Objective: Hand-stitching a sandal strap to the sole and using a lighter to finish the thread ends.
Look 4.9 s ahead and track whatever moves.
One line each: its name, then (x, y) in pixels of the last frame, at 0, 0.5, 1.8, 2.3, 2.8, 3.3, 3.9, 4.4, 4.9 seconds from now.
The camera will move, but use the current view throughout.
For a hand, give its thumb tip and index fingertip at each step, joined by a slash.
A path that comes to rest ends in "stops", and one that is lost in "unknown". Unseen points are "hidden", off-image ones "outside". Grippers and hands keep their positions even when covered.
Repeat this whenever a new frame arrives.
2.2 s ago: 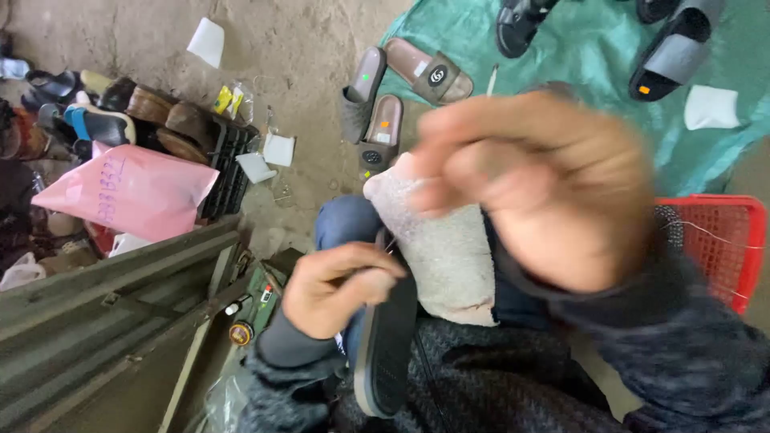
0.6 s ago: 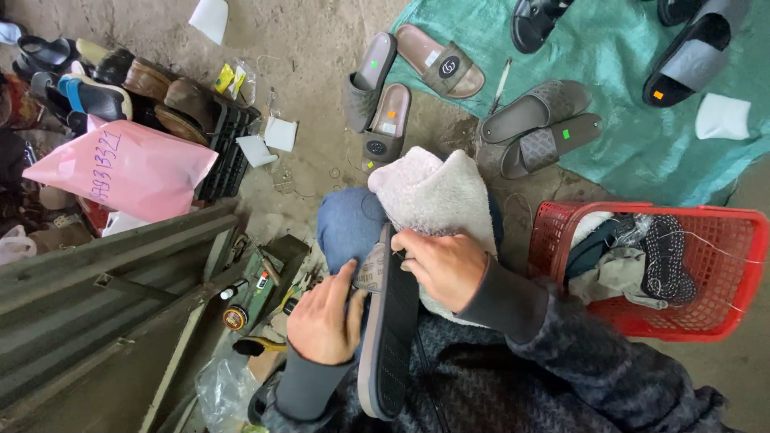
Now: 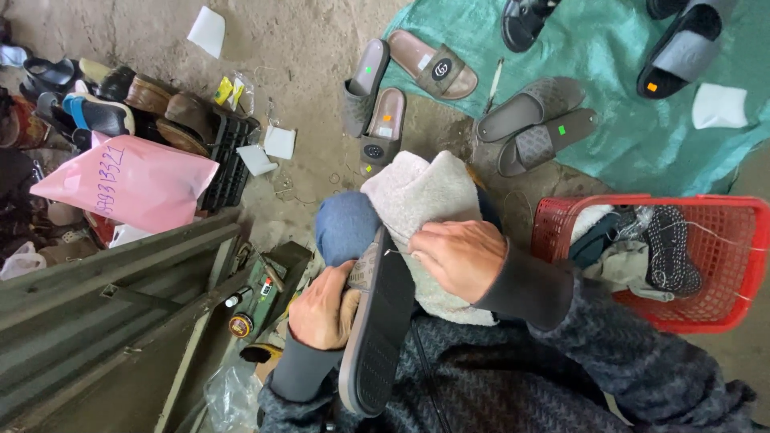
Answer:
grey-brown slide sandal: (375, 322) (372, 325) (374, 323) (396, 301) (446, 281) (447, 277) (445, 277) (445, 278) (451, 276)
stitching awl: (349, 284) (336, 291) (301, 336) (330, 328) (353, 301) (349, 313) (366, 293) (370, 294) (375, 296)
dark sewing thread: (402, 251) (392, 263) (426, 232) (440, 320) (440, 304) (445, 298) (454, 301) (456, 302) (462, 301)
left hand: (355, 288)/(353, 266) (354, 290)/(339, 286) (326, 336)/(306, 329) (334, 332)/(323, 356) (351, 312)/(352, 321) (348, 306)/(353, 293) (372, 293)/(373, 289) (392, 303)/(386, 297) (391, 300)/(391, 305)
right hand: (417, 254)/(415, 254) (405, 262)/(400, 263) (441, 261)/(460, 260) outside/(347, 371) (416, 395)/(408, 299) (417, 395)/(410, 297) (428, 399)/(420, 299) (430, 400)/(422, 302) (437, 394)/(429, 297)

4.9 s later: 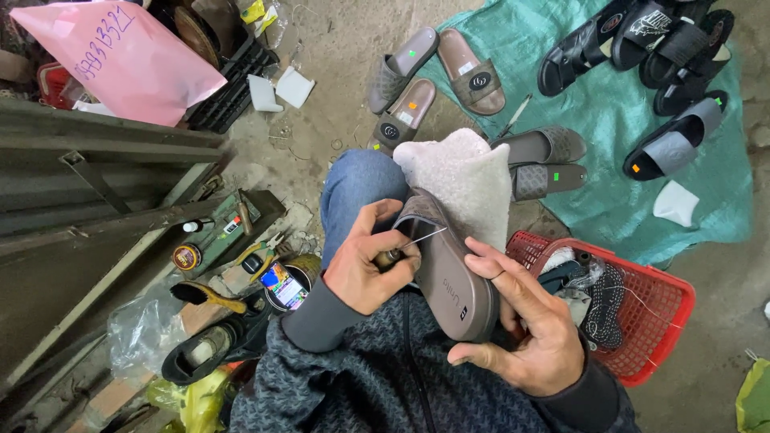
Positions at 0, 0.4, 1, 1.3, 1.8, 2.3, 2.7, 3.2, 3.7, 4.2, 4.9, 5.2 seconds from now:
grey-brown slide sandal: (448, 265) (447, 265) (441, 262) (441, 263) (443, 264) (441, 266) (441, 264) (441, 262) (456, 265) (429, 270) stops
stitching awl: (397, 251) (398, 243) (373, 232) (377, 232) (389, 247) (411, 240) (416, 235) (418, 224) (364, 274) (323, 276) (341, 253) (354, 285)
dark sewing thread: (498, 274) (494, 275) (487, 273) (483, 275) (486, 273) (481, 278) (490, 272) (486, 269) (514, 276) (475, 294) (491, 282) (403, 263)
left hand: (413, 259)/(410, 264) (419, 245)/(405, 252) (392, 224)/(381, 234) (385, 226)/(374, 237) (405, 243)/(418, 237) (403, 231)/(387, 244) (399, 219)/(397, 242) (397, 211)/(396, 239) (395, 270)/(398, 269) (357, 259)/(351, 242) (375, 237)/(378, 238) (386, 264)/(392, 265)
right hand: (456, 351)/(473, 260) (450, 351)/(469, 260) (430, 348)/(458, 259) (426, 352)/(455, 265) (428, 349)/(460, 262) (426, 352)/(453, 265) (434, 347)/(464, 261) (431, 345)/(463, 255) (469, 353)/(488, 259) (431, 359)/(448, 277) (446, 351)/(466, 263) (449, 367)/(469, 252)

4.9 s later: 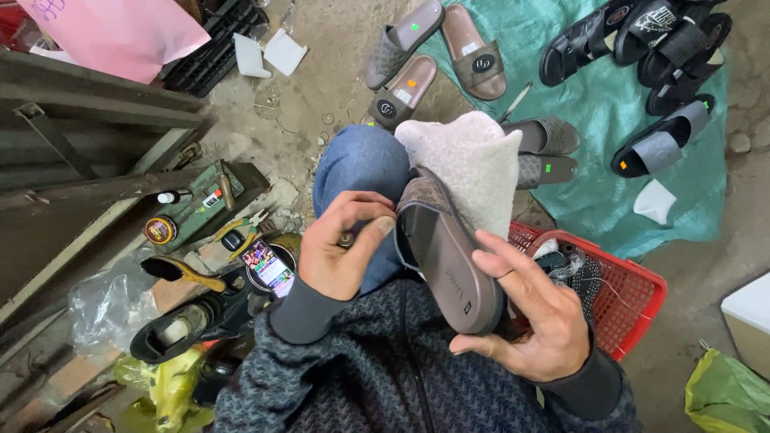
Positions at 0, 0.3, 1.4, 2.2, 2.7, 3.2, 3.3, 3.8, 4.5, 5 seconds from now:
grey-brown slide sandal: (445, 253) (444, 258) (406, 260) (422, 260) (463, 257) (462, 257) (459, 257) (503, 240) (494, 254) (502, 252)
stitching awl: (349, 237) (363, 272) (312, 268) (366, 260) (426, 284) (428, 282) (408, 282) (406, 247) (427, 244) (434, 240)
dark sewing thread: (505, 274) (414, 250) (480, 211) (498, 242) (454, 278) (452, 274) (495, 258) hidden hidden hidden
left hand: (387, 222)/(390, 222) (399, 251)/(404, 252) (331, 237)/(337, 238) (365, 269)/(372, 256) (451, 275)/(454, 269) (460, 269)/(460, 270) (450, 267)/(450, 266) (392, 287)/(402, 229) (437, 267)/(452, 225) (441, 262)/(459, 222)
right hand: (455, 343)/(484, 254) (458, 359)/(486, 243) (516, 216)/(527, 198) (408, 367)/(462, 245) (505, 344)/(480, 282) (447, 323)/(494, 240) (447, 308)/(472, 244) (479, 283)/(547, 218) (468, 309)/(529, 239) (479, 307)/(537, 237)

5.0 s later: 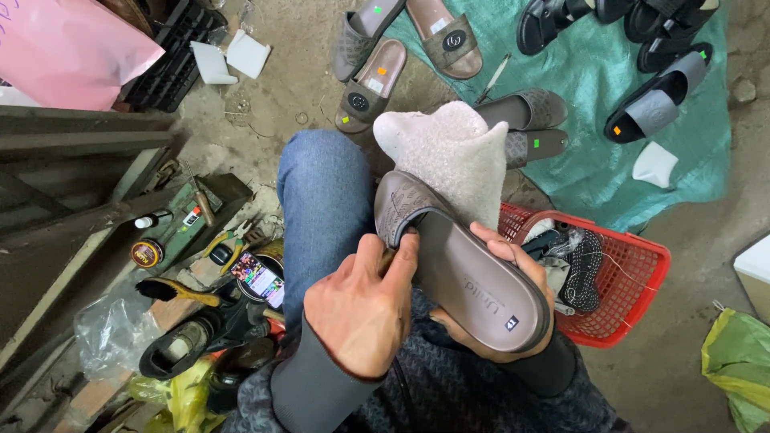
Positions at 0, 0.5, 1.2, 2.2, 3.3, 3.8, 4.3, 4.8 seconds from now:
grey-brown slide sandal: (462, 262) (468, 254) (469, 255) (399, 256) (361, 264) stops
stitching awl: (389, 256) (388, 232) (385, 242) (344, 226) (298, 241) (301, 219) (310, 223) (320, 217)
dark sewing thread: hidden hidden hidden (423, 247) (439, 231) (488, 180) (398, 203) (385, 209)
left hand: (399, 278)/(413, 235) (404, 254)/(415, 224) (398, 262)/(413, 231) (348, 235)/(366, 222) (323, 246)/(306, 234) (321, 228)/(312, 184) (332, 228)/(334, 187) (322, 212)/(333, 169)
right hand: (442, 323)/(495, 245) (451, 303)/(520, 208) (459, 292)/(506, 229) (408, 263)/(416, 242) (411, 272)/(417, 246) (416, 196)/(422, 210) (410, 214)/(404, 203) (405, 222)/(396, 195)

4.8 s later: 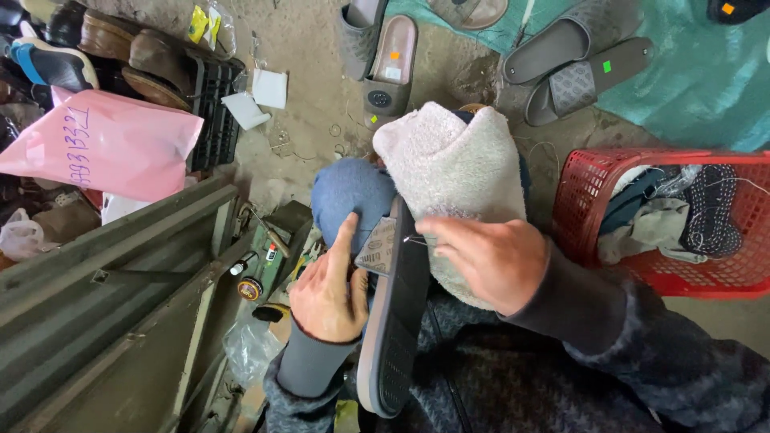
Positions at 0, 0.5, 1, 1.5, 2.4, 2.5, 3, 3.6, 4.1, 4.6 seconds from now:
grey-brown slide sandal: (392, 307) (392, 307) (392, 307) (392, 307) (409, 317) (416, 311) (427, 298) (459, 290) stops
stitching awl: (351, 272) (352, 283) (308, 330) (325, 321) (341, 321) (356, 335) (371, 306) (381, 308) (362, 306) (416, 379)
dark sewing thread: (416, 241) (414, 250) (418, 257) (420, 273) (424, 306) (434, 287) (444, 269) (480, 252) (480, 249) (482, 280)
left hand: (353, 264)/(349, 221) (382, 291)/(351, 252) (333, 331)/(303, 325) (349, 320)/(318, 316) (364, 310)/(373, 306) (385, 329)/(395, 327) (365, 294)/(358, 301) (361, 286)/(374, 262) (379, 300)/(384, 305) (437, 381)/(450, 382)
right hand: (440, 250)/(422, 227) (446, 242)/(431, 255) (440, 266)/(432, 250) (449, 389)/(449, 400) outside/(398, 318) outside/(410, 298) (446, 421)/(433, 277) (503, 390)/(469, 249) (509, 381)/(465, 244) (559, 374)/(513, 307)

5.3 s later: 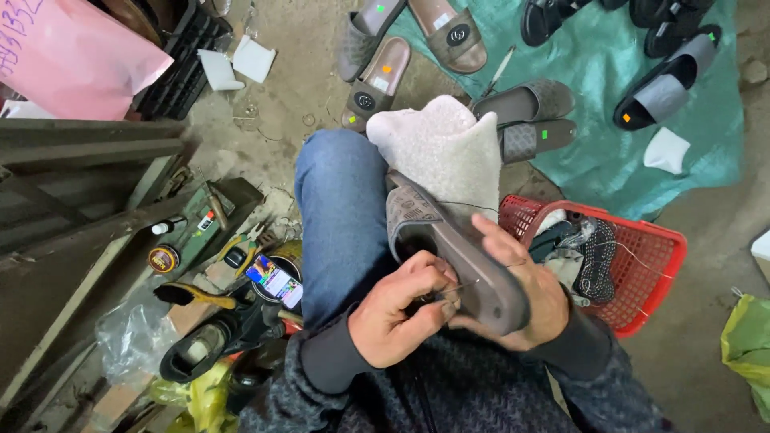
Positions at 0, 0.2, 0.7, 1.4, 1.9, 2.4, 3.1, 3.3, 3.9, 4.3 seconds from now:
grey-brown slide sandal: (455, 253) (468, 243) (475, 233) (483, 233) (494, 230) (499, 229) (504, 226) (484, 232) (458, 233) (461, 234)
stitching awl: (431, 297) (368, 288) (411, 252) (412, 247) (421, 256) (425, 251) (421, 240) (407, 238) (357, 224) (369, 215)
dark sewing thread: (467, 206) hidden hidden hidden hidden hidden hidden (506, 200) stops
left hand: (445, 303)/(450, 304) (386, 286)/(396, 290) (397, 292)/(404, 246) (418, 275)/(429, 224) (428, 285)/(442, 228) (434, 274)/(446, 222) (436, 264)/(445, 219) (412, 256)/(425, 221) (357, 234)/(380, 222) (374, 225)/(394, 214)
right hand: (453, 327)/(486, 239) (472, 306)/(489, 221) (489, 294)/(526, 209) (487, 297)/(521, 216) (498, 288)/(536, 212) (503, 286)/(541, 211) (511, 284)/(540, 199) (488, 279)/(498, 218) (452, 256)/(455, 227) (458, 253)/(460, 224)

